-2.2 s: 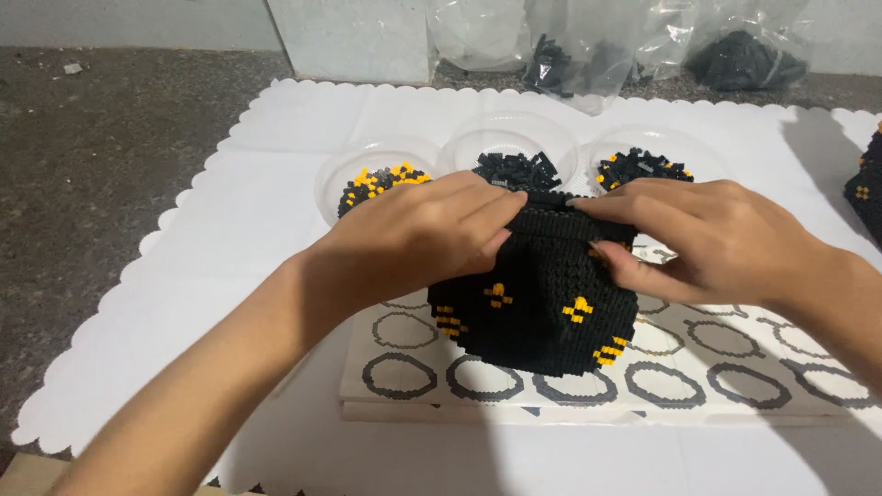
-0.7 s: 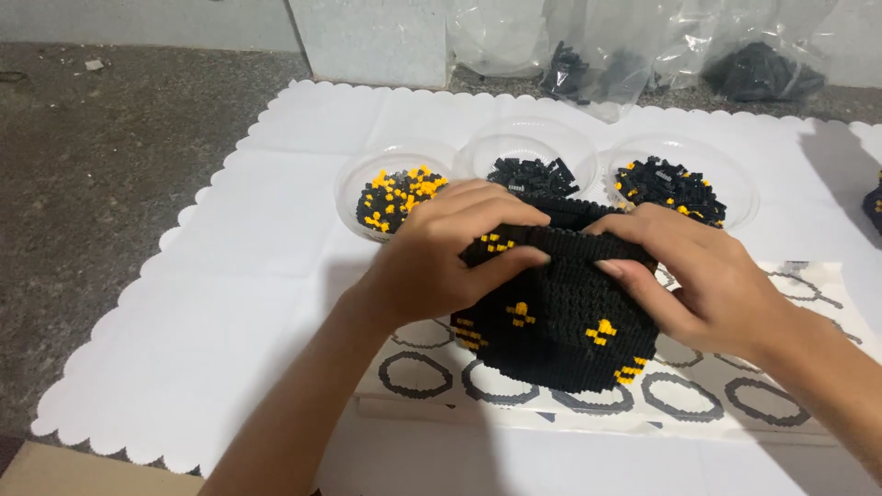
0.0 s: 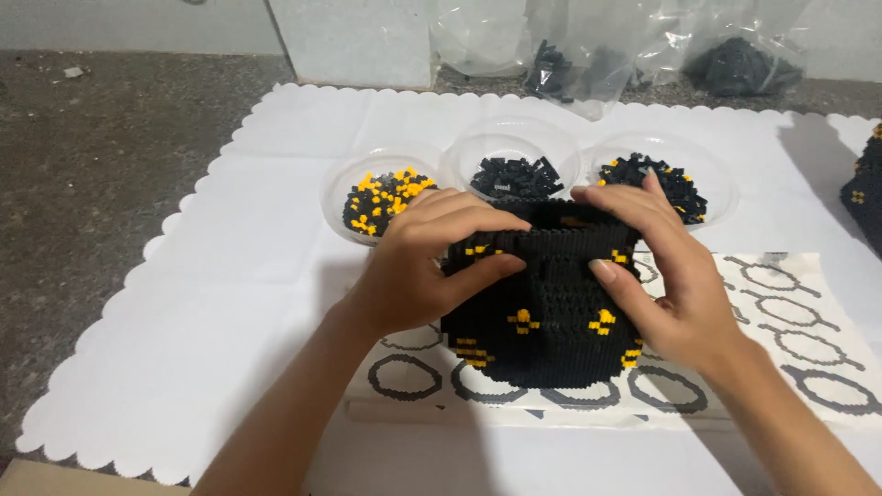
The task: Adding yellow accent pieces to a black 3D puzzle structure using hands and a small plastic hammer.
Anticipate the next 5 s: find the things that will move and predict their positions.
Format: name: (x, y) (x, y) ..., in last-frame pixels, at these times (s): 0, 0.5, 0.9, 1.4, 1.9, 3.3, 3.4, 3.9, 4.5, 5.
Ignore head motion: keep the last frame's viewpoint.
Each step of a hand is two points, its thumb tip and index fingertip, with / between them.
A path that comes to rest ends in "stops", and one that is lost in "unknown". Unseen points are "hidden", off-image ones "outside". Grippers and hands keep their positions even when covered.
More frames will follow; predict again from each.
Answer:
hollow black brick structure with yellow accents: (542, 295) (552, 307) (553, 309) (555, 314) (555, 308) (547, 293) (548, 296) (556, 301) (575, 290) (574, 322)
left hand: (520, 260)/(524, 235) (541, 291)/(524, 266) (543, 300)/(527, 276) (552, 320)/(529, 287) (556, 303)/(531, 273) (511, 245)/(526, 226) (518, 253)/(526, 239) (531, 346)/(543, 321) (542, 368)/(545, 334) (567, 311)/(551, 302)
right hand: (602, 261)/(584, 197) (591, 295)/(601, 259) (592, 304)/(603, 270) (589, 314)/(602, 279) (598, 307)/(597, 250) (620, 258)/(600, 203) (620, 264)/(603, 221) (589, 359)/(610, 331) (610, 376)/(626, 338) (698, 349)/(663, 242)

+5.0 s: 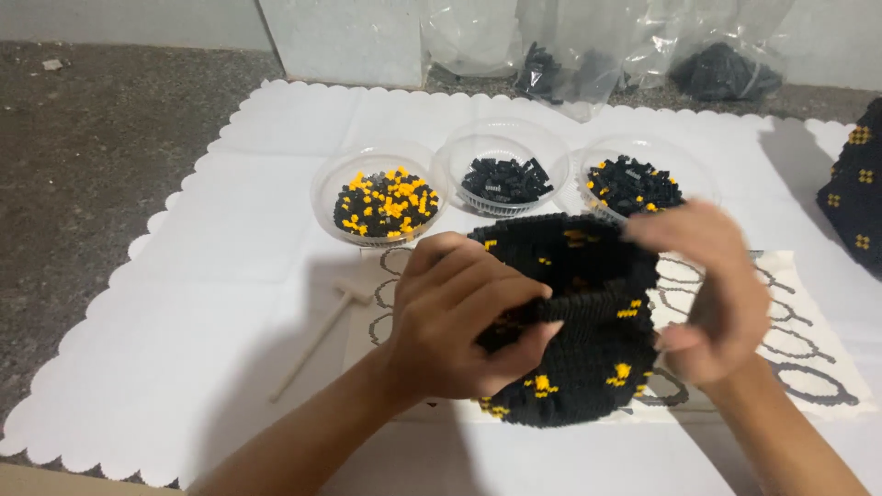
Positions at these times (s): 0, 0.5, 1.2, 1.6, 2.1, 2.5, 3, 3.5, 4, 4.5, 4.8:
hollow black brick structure with yellow accents: (562, 320) (664, 338) (671, 295) (631, 296) (638, 303) (645, 303) (640, 304) (643, 300) (646, 284) stops
small white plastic hammer: (322, 335) (322, 335) (322, 335) (328, 303) (503, 388) (539, 366) (505, 343) (472, 110) (511, 157) (462, 324) (524, 351)
small black brick piece: hidden hidden hidden hidden hidden hidden hidden hidden hidden (520, 347) (574, 383)
left hand: (556, 309)/(540, 300) (549, 321)/(547, 318) (480, 398)/(508, 387) (336, 346)/(307, 304) (467, 441)/(479, 396) (539, 412)/(542, 384) (496, 376)/(511, 369) (439, 158)/(447, 154) (487, 157)/(485, 157) (510, 353)/(494, 350) (574, 395)/(540, 401)
right hand: (679, 344)/(647, 242) (722, 365)/(719, 306) (674, 226)/(599, 196) (598, 240)/(567, 208) (600, 248)/(567, 217) (603, 249)/(570, 218) (602, 252)/(564, 219) (596, 247)/(557, 221) (603, 215)/(583, 184) (727, 372)/(717, 369) (594, 398)/(569, 396)

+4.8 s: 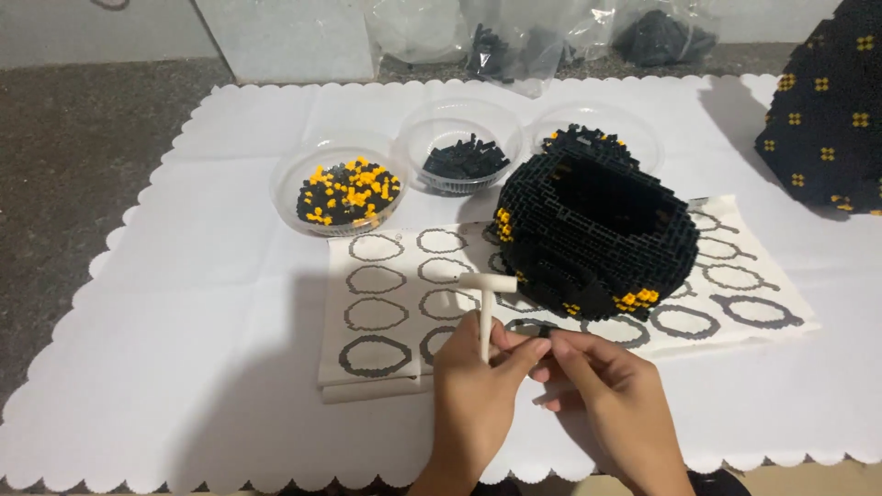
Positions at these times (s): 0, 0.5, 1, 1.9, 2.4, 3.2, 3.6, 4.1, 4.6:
hollow black brick structure with yellow accents: (597, 234) (597, 234) (597, 234) (596, 229) (613, 203) (611, 201) stops
small white plastic hammer: (487, 303) (504, 293) (501, 296) (476, 269) (470, 109) (561, 232) (565, 223) (564, 227) (574, 236)
small black brick piece: (540, 332) (548, 328) (544, 325) (473, 319) hidden hidden hidden hidden hidden
left hand: (540, 342)/(510, 351) (554, 331)/(519, 342) (537, 336)/(510, 345) (487, 315)/(486, 316) (479, 151)/(458, 161) (531, 261)/(528, 242) (532, 255)/(533, 232) (526, 258)/(538, 238) (531, 262)/(547, 236)
right hand: (561, 343)/(539, 346) (568, 342)/(548, 332) (559, 344)/(549, 327) (604, 312)/(705, 208) (671, 229)/(700, 154) (680, 208)/(689, 146) (676, 202)/(696, 138) stops

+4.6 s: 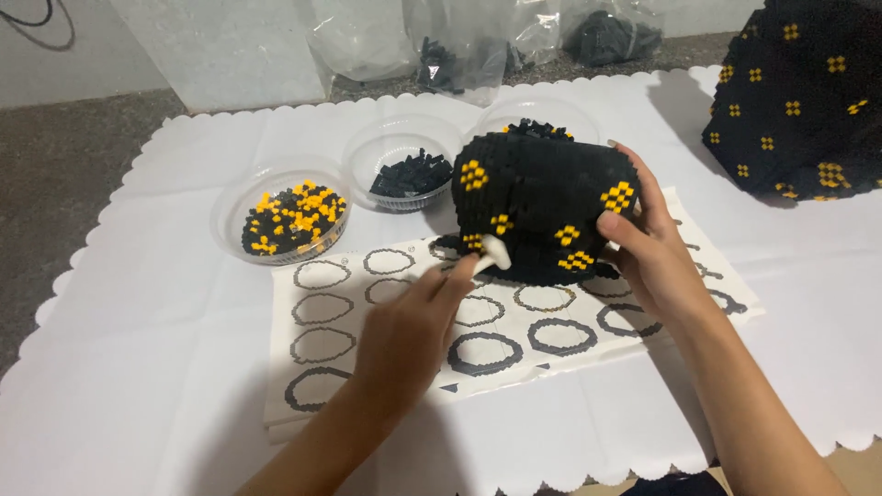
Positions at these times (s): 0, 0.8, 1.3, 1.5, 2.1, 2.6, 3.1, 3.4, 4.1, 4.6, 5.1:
small white plastic hammer: (489, 258) (484, 266) (476, 250) (487, 261) (543, 272) (551, 262) (545, 266) (559, 263) (541, 273) (381, 285) hidden
left hand: (459, 284)/(473, 257) (443, 296)/(469, 260) (448, 294)/(468, 255) (468, 296)/(474, 262) (500, 306)/(515, 272) (517, 297)/(524, 267) (509, 297)/(518, 267) (514, 298)/(528, 266) (508, 297)/(513, 276) (368, 293)/(366, 299) (432, 307)/(393, 141)
right hand: (592, 216)/(618, 146) (598, 218)/(618, 151) (593, 230)/(618, 152) (594, 227)/(620, 153) (592, 226)/(620, 151) (590, 227)/(619, 149) (593, 226)/(622, 151) (589, 229)/(620, 151) (594, 224)/(624, 150) (612, 208)/(628, 153) (652, 194)/(570, 208)

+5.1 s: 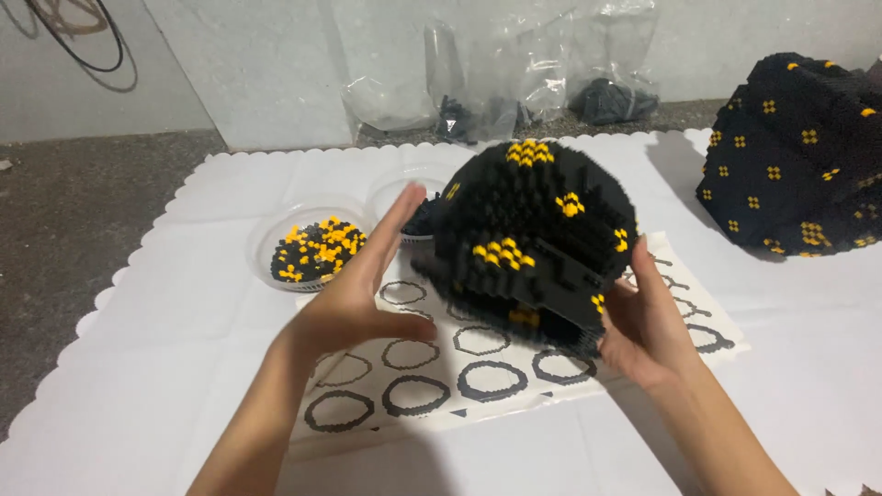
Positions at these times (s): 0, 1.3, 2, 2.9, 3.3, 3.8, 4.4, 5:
hollow black brick structure with yellow accents: (535, 248) (508, 278) (513, 294) (514, 291) (513, 292) (512, 287) (514, 295) (511, 295)
left hand: (441, 333)/(414, 189) (473, 187)/(446, 216) (495, 347)/(516, 308) (499, 344)/(505, 332) (464, 325)/(496, 313) (497, 339)/(538, 295) (504, 330)/(542, 290) (503, 338)/(513, 315)
right hand: (638, 243)/(567, 251) (561, 273)/(552, 321) (577, 321)/(568, 242) (544, 327)/(495, 271) (560, 321)/(507, 281) (593, 315)/(536, 257) (629, 302)/(551, 256) (550, 330)/(510, 281)

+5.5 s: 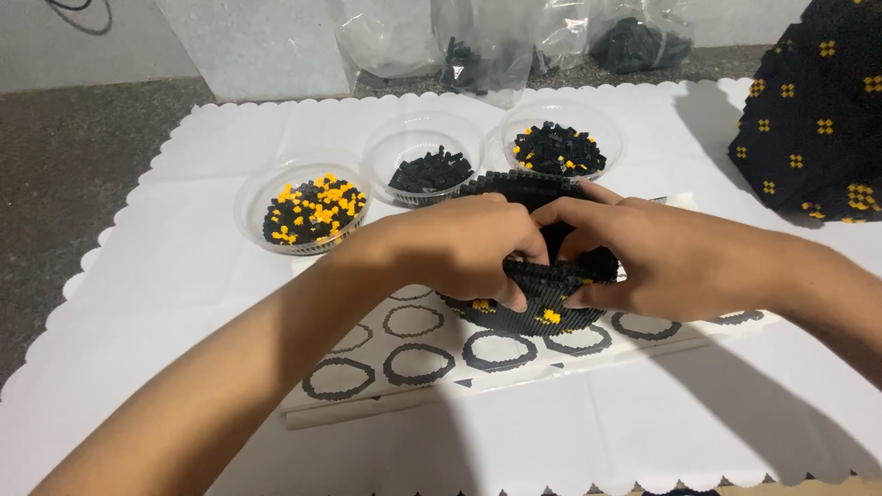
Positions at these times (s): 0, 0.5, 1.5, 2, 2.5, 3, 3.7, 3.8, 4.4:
hollow black brick structure with yellow accents: (532, 255) (532, 257) (530, 254) (520, 254) (522, 255) (536, 255) (547, 252) (549, 250) (556, 249)
left hand: (517, 307)/(520, 292) (522, 305)/(540, 271) (504, 297)/(525, 259) (489, 294)/(502, 273) (491, 296)/(498, 278) (519, 284)/(503, 272) (591, 273)/(561, 261) (542, 252)/(586, 245) (542, 278)/(566, 278)
right hand: (571, 300)/(527, 239) (575, 296)/(536, 227) (566, 286)/(534, 223) (535, 294)/(515, 252) (535, 297)/(527, 263) (575, 293)/(539, 253) (622, 267)/(586, 249) (636, 275)/(582, 224) (588, 301)/(548, 226)

